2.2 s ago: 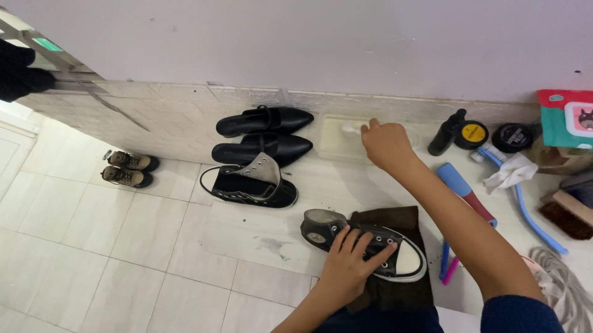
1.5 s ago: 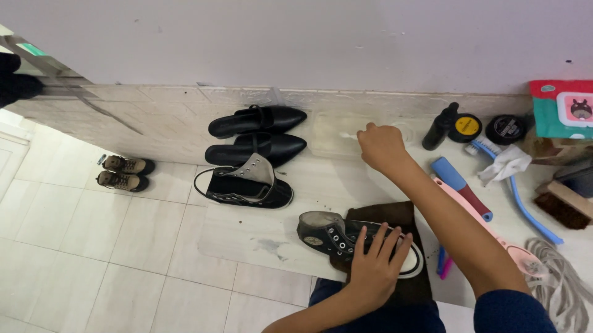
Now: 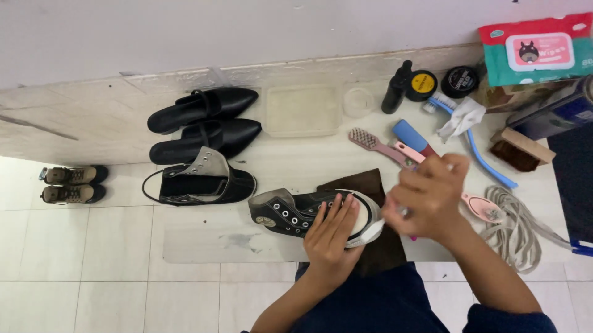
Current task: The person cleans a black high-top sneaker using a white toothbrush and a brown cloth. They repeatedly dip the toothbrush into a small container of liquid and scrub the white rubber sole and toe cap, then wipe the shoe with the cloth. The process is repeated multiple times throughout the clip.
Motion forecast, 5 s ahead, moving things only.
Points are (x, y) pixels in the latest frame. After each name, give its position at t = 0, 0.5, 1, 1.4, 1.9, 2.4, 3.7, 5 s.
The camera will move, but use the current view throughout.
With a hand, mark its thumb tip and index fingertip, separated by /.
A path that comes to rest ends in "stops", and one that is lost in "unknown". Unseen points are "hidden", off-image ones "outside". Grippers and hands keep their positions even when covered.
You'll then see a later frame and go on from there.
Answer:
black high-top sneaker: (313, 215) (314, 217) (313, 216) (314, 221) (310, 224) (316, 220) (317, 244) (329, 235)
white toothbrush: (384, 225) (383, 224) (381, 233) (381, 165) (381, 99) (383, 240) (374, 244) (385, 278)
left hand: (359, 220)/(357, 205) (354, 224)/(361, 208) (351, 228)/(361, 210) (353, 234)/(360, 217) (345, 238)/(352, 221) (344, 236)/(361, 218) (354, 273)/(356, 269) (365, 274)/(371, 256)
right hand: (392, 195)/(404, 204) (392, 197)/(403, 205) (390, 204)/(402, 217) (394, 100)/(388, 100) (411, 102)/(390, 100) (386, 208)/(403, 229) (373, 208)/(390, 228) (376, 247)/(399, 262)

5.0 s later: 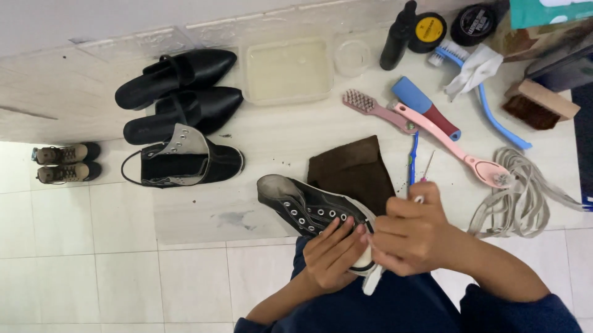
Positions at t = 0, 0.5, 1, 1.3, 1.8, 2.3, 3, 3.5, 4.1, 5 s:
black high-top sneaker: (321, 216) (322, 216) (312, 218) (296, 205) (263, 207) (252, 207) (244, 208) (272, 182) (279, 182) (292, 178)
white toothbrush: (378, 272) (378, 272) (397, 102) (384, 111) (365, 123) (369, 192) (369, 192) (356, 178) (374, 151) (409, 96)
left hand: (359, 257)/(367, 238) (367, 255)/(370, 236) (346, 242)/(350, 231) (327, 253)/(322, 218) (292, 228)/(256, 215) (269, 230)/(230, 217) (263, 233)/(219, 241) (305, 211)/(270, 199) (315, 209)/(286, 198) (338, 210)/(307, 199)
right hand: (370, 231)/(396, 245) (371, 233)/(392, 246) (406, 79)/(428, 96) (373, 44)/(366, 61) (393, 136)/(379, 120) (347, 296)/(286, 284) outside/(273, 326) (368, 189)/(367, 172) (409, 102)/(401, 95) (424, 99)/(418, 98)

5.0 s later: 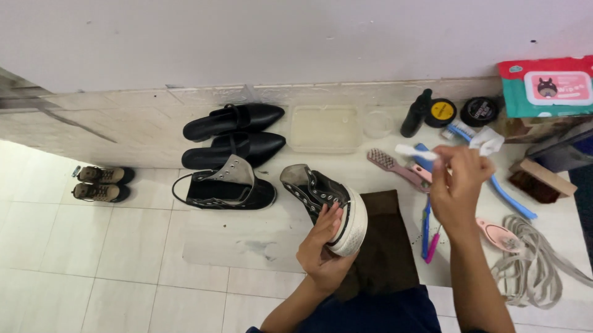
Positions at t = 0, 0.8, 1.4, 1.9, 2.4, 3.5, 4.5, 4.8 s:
black high-top sneaker: (327, 205) (342, 213) (346, 211) (347, 211) (347, 211) (342, 218) (339, 220) (338, 219)
white toothbrush: (426, 155) (408, 230) (385, 260) (381, 261) (373, 270) (392, 243) (385, 244) (367, 274)
left hand: (363, 238)/(339, 223) (377, 256)/(364, 235) (384, 260)/(367, 239) (384, 257)/(369, 243) (379, 259)/(368, 244) (372, 268)/(356, 250) (368, 271)/(349, 253) (364, 269)/(347, 253)
right hand: (439, 158)/(433, 158) (423, 201)/(433, 220) (396, 228)/(410, 244) (393, 231)/(410, 251) (383, 241)/(400, 256) (410, 213)/(419, 233) (393, 224)/(402, 243) (380, 244)/(393, 256)

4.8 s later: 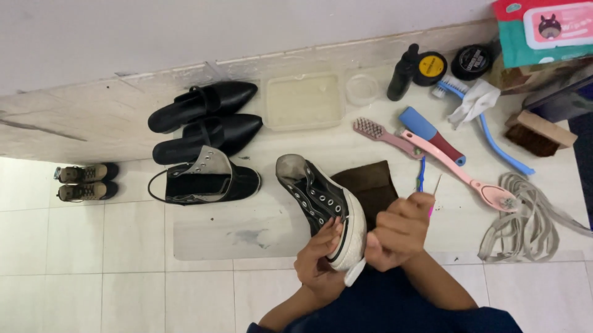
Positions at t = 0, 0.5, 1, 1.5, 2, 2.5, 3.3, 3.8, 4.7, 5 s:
black high-top sneaker: (325, 205) (323, 206) (323, 208) (328, 206) (326, 210) (325, 208) (330, 206) (301, 218) (321, 220) (328, 221)
white toothbrush: (360, 266) (359, 267) (360, 263) (370, 251) (379, 237) (378, 231) (363, 269) (391, 118) (409, 167) (386, 243)
left hand: (358, 256)/(338, 242) (357, 258)/(335, 246) (362, 266)/(338, 246) (366, 259)/(343, 245) (365, 257)/(341, 243) (364, 256)/(339, 244) (357, 252)/(344, 245) (326, 251)/(295, 243) (374, 227)/(357, 213) (384, 233)/(370, 219)
right hand: (372, 233)/(387, 242) (368, 232)/(382, 240) (369, 229)/(387, 241) (375, 213)/(392, 230) (393, 204)/(407, 221) (390, 196)/(402, 214) (367, 233)/(388, 245) (405, 100)/(418, 119) (415, 144)/(428, 163) (400, 207)/(412, 221)

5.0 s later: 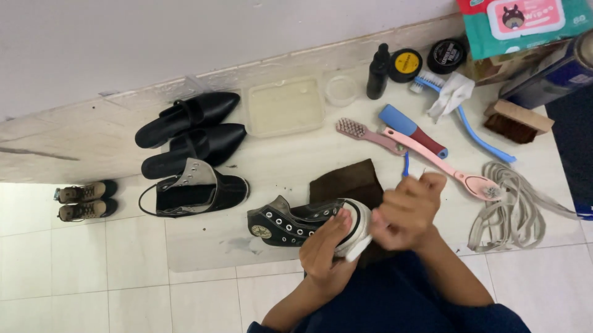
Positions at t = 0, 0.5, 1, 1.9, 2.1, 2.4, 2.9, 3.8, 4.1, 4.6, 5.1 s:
black high-top sneaker: (309, 225) (314, 225) (314, 226) (309, 230) (309, 229) (310, 229) (311, 228) (310, 229) (310, 232) (312, 228) (259, 228)
white toothbrush: (366, 242) (363, 249) (379, 241) (366, 254) (364, 254) (373, 245) (378, 235) (375, 243) (382, 222) (374, 243) (344, 203)
brown cloth: (354, 194) (354, 194) (354, 194) (354, 194) (354, 194) (354, 194) (354, 194) (354, 194) (354, 194) (354, 194) (347, 218)
left hand: (364, 232)/(348, 221) (367, 236)/(353, 222) (348, 242)/(352, 225) (350, 244)/(341, 232) (342, 249)/(342, 232) (352, 238)/(344, 230) (362, 241)/(345, 231) (360, 244)/(345, 233) (364, 247)/(346, 236) (356, 246)/(347, 235) (292, 231)/(264, 230)
right hand: (376, 207)/(390, 219) (375, 219)/(390, 234) (398, 215)/(405, 226) (377, 219)/(393, 230) (375, 219)/(389, 231) (383, 211)/(393, 223) (389, 198)/(404, 213) (382, 205)/(394, 219) (389, 183)/(406, 202) (384, 206)/(397, 220) (326, 233)/(336, 195)

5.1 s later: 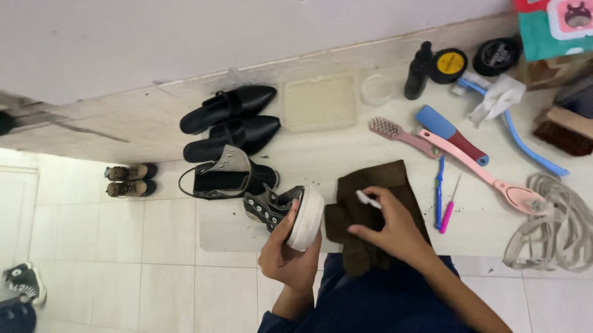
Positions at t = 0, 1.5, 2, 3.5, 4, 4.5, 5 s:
black high-top sneaker: (287, 213) (306, 216) (312, 215) (306, 240) (332, 200) (337, 194) (333, 195)
white toothbrush: (371, 201) (408, 258) (444, 247) (389, 271) (404, 234) (387, 246) (396, 228)
brown cloth: (372, 215) (394, 206) (389, 221) (375, 187) stops
left hand: (318, 220)/(291, 215) (359, 228)/(345, 207) (353, 210)/(333, 199) (334, 253)/(287, 206) (379, 222)/(353, 217) (385, 234)/(366, 219) (385, 225)/(362, 222)
right hand: (350, 228)/(363, 192) (380, 236)/(386, 243) (400, 199)/(395, 193) (351, 256)/(350, 233) (403, 206)/(436, 211) (387, 208)/(415, 217) (406, 186)/(430, 203)

